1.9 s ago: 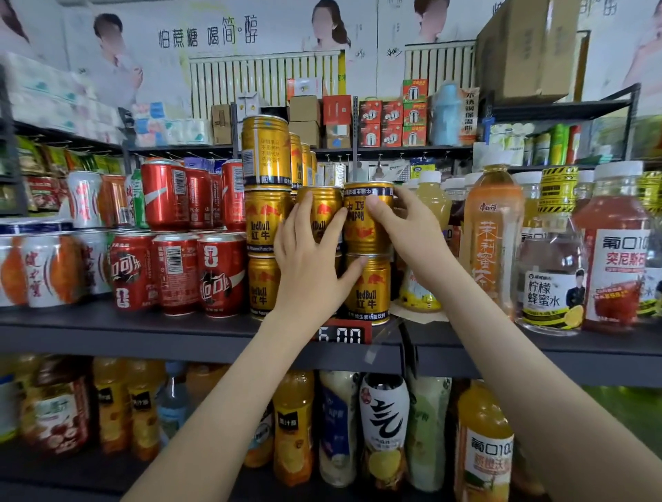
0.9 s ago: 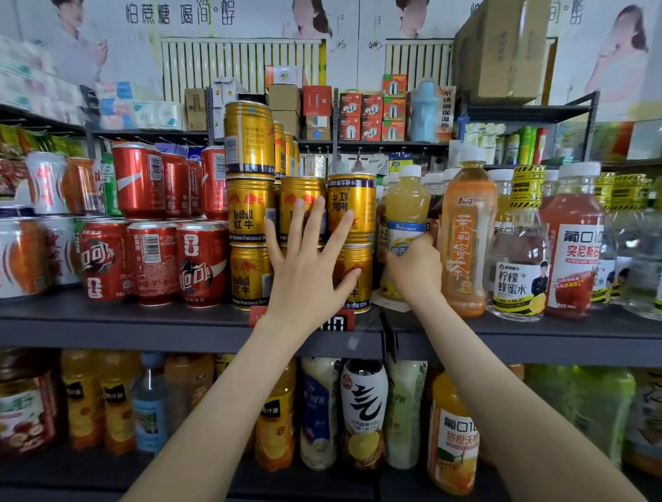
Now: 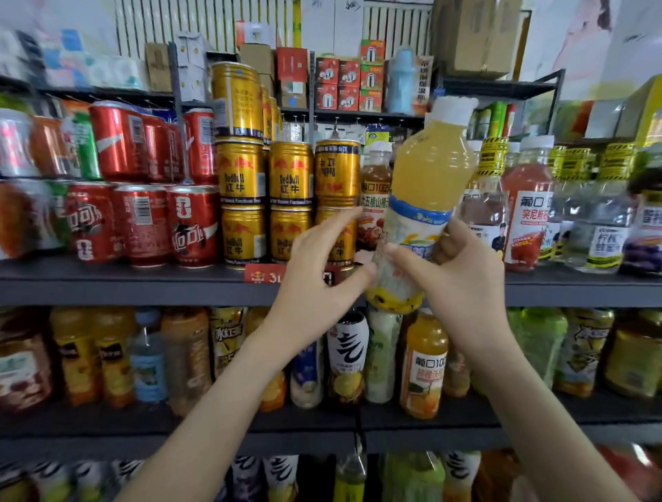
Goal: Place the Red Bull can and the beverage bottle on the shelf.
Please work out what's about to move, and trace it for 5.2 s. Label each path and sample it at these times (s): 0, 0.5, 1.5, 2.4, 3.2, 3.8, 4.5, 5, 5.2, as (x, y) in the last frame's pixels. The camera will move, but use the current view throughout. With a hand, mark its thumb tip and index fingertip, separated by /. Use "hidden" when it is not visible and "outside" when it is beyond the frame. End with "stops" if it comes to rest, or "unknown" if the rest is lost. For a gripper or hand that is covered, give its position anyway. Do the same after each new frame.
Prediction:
yellow drink bottle with blue label: (420, 207) (293, 452) outside outside outside outside outside outside outside
left hand: (382, 256)/(369, 202) outside/(294, 446) outside outside outside outside outside outside outside
right hand: (389, 243)/(409, 218) (276, 483)/(273, 426) outside outside outside outside outside outside outside

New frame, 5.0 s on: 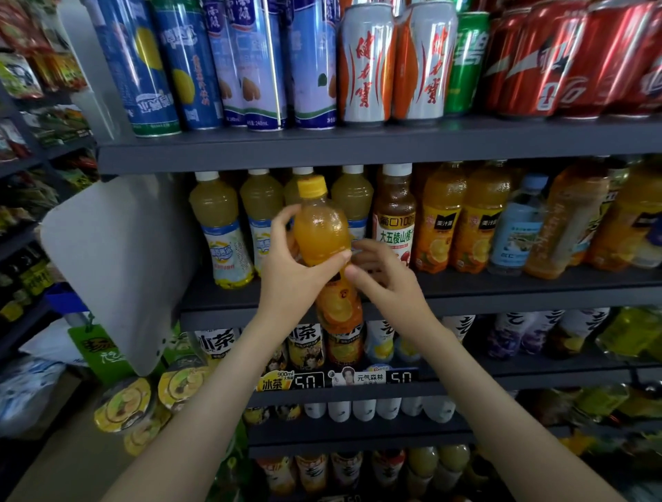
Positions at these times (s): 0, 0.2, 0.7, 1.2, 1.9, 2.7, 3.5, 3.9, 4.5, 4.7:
orange juice bottle with yellow cap: (326, 254) (377, 257) (497, 248) (499, 252) (410, 227) (397, 213) (397, 213) hidden hidden hidden
hawthorn juice bottle with white cap: (395, 215) (395, 215) (406, 219) (414, 215) (348, 249) (443, 257) outside outside outside outside
left hand: (349, 252)/(305, 204) (398, 252)/(360, 201) (409, 235)/(381, 196) (423, 234)/(388, 192) (359, 259)/(326, 226) (464, 267)/(427, 221) outside outside outside outside
right hand: (343, 267)/(351, 241) (362, 281)/(377, 250) (470, 261)/(490, 249) (473, 269)/(492, 252) (395, 244)/(414, 227) (411, 303)/(435, 257) outside outside outside outside

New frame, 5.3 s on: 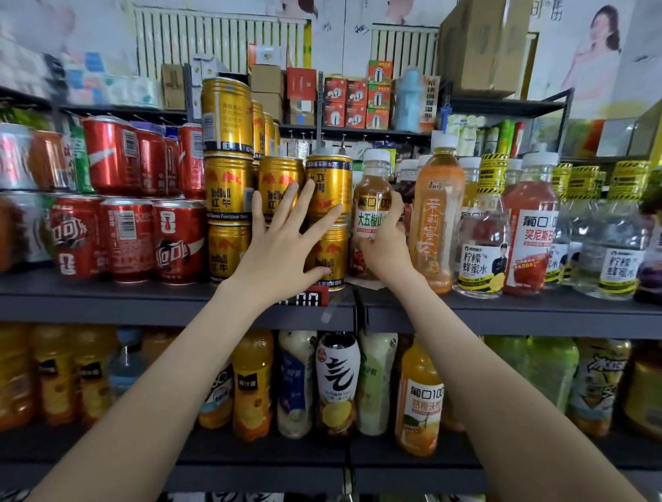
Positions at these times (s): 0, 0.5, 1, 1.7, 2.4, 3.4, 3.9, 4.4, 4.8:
amber jasmine tea bottle: (437, 214) (437, 214) (437, 214) (434, 207) (492, 225) (574, 449) (615, 493) (471, 423) (487, 403)
orange juice bottle with white cap: (420, 396) (420, 396) (420, 396) (420, 396) (420, 396) (422, 373) (405, 398) (349, 389) (396, 378)
left hand: (331, 265)/(340, 200) (330, 273)/(344, 201) (329, 267)/(339, 208) (327, 259)/(338, 214) (387, 284)/(384, 249) (446, 407)/(399, 360) (445, 439)/(394, 398) (394, 435)/(342, 388) (428, 431)/(393, 358)
right hand: (359, 236)/(398, 188) (361, 253)/(381, 195) (389, 239)/(412, 192) (412, 234)/(469, 216) (455, 247)/(488, 230) (517, 452)/(549, 440) (504, 449)/(534, 427) (407, 394)/(438, 375) (433, 378)/(443, 373)

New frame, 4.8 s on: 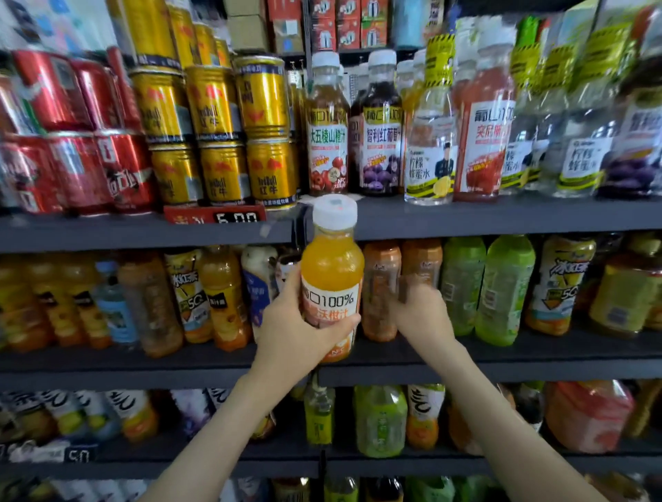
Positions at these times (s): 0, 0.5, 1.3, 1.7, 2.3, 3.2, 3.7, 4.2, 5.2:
orange juice bottle with white cap: (331, 277) (431, 192) (528, 117) (475, 116) (426, 124) (429, 117) stops
clear lemon honey water bottle: (431, 126) (431, 126) (430, 131) (359, 111) (332, 131) (495, 99) (586, 116) (545, 122) (539, 123)
purple grape juice bottle: (636, 124) (636, 124) (636, 124) (636, 124) (636, 124) (636, 124) (636, 124) (642, 112) (636, 115)
left hand: (357, 320)/(325, 259) (441, 251)/(421, 188) (469, 139)/(426, 130) (403, 123)/(356, 103) (372, 143)/(331, 121) (495, 156)/(459, 77) (628, 154)/(575, 96) (577, 149)/(564, 82) (589, 167)/(604, 96)
right hand: (386, 285)/(400, 281) (383, 245)/(408, 207) (502, 134)/(533, 116) (450, 150)/(501, 117) (414, 146)/(460, 110) (457, 152)/(498, 104) (600, 126)/(613, 101) (651, 133)/outside (614, 154)/outside

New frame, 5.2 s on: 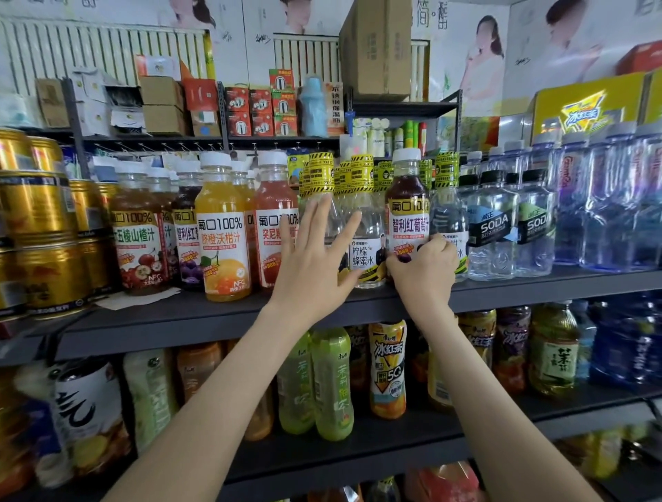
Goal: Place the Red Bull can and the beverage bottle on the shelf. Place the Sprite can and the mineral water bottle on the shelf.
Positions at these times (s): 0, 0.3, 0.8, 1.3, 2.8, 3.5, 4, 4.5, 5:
purple grape juice bottle: (408, 217) (407, 215) (411, 212) (382, 212) (168, 225) stops
left hand: (358, 265)/(353, 209) (350, 277)/(348, 222) (350, 277)/(348, 222) (272, 284)/(262, 239) (79, 297)/(69, 235) outside outside (141, 376)/(150, 316) (474, 309)/(451, 271)
right hand: (390, 251)/(429, 242) (390, 248)/(429, 239) (388, 259)/(422, 251) (347, 271)/(368, 252) (143, 280)/(186, 246) (60, 320)/(86, 290) outside (189, 355)/(210, 316) (541, 315)/(538, 283)

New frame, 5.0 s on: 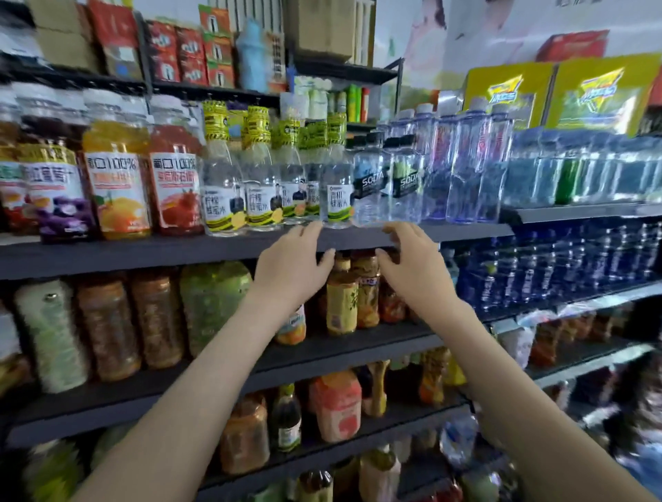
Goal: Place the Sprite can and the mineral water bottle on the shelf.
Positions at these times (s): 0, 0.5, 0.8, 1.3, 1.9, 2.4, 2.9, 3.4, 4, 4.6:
green Sprite can: (566, 180) (566, 180) (566, 180) (566, 180) (563, 179) (613, 185) (493, 248) (193, 298) outside outside
left hand: (332, 241)/(321, 212) (388, 199)/(375, 167) (448, 217)/(443, 194) (559, 214)/(553, 191) (558, 200)/(555, 169) (606, 208)/(611, 177) (519, 262)/(485, 240) (198, 343)/(161, 305) outside outside
right hand: (378, 244)/(382, 221) (416, 203)/(424, 182) (470, 203)/(474, 188) (582, 199)/(596, 179) (560, 183)/(574, 156) (616, 188)/(647, 155) (510, 246)/(484, 235) (173, 293)/(174, 271) outside outside

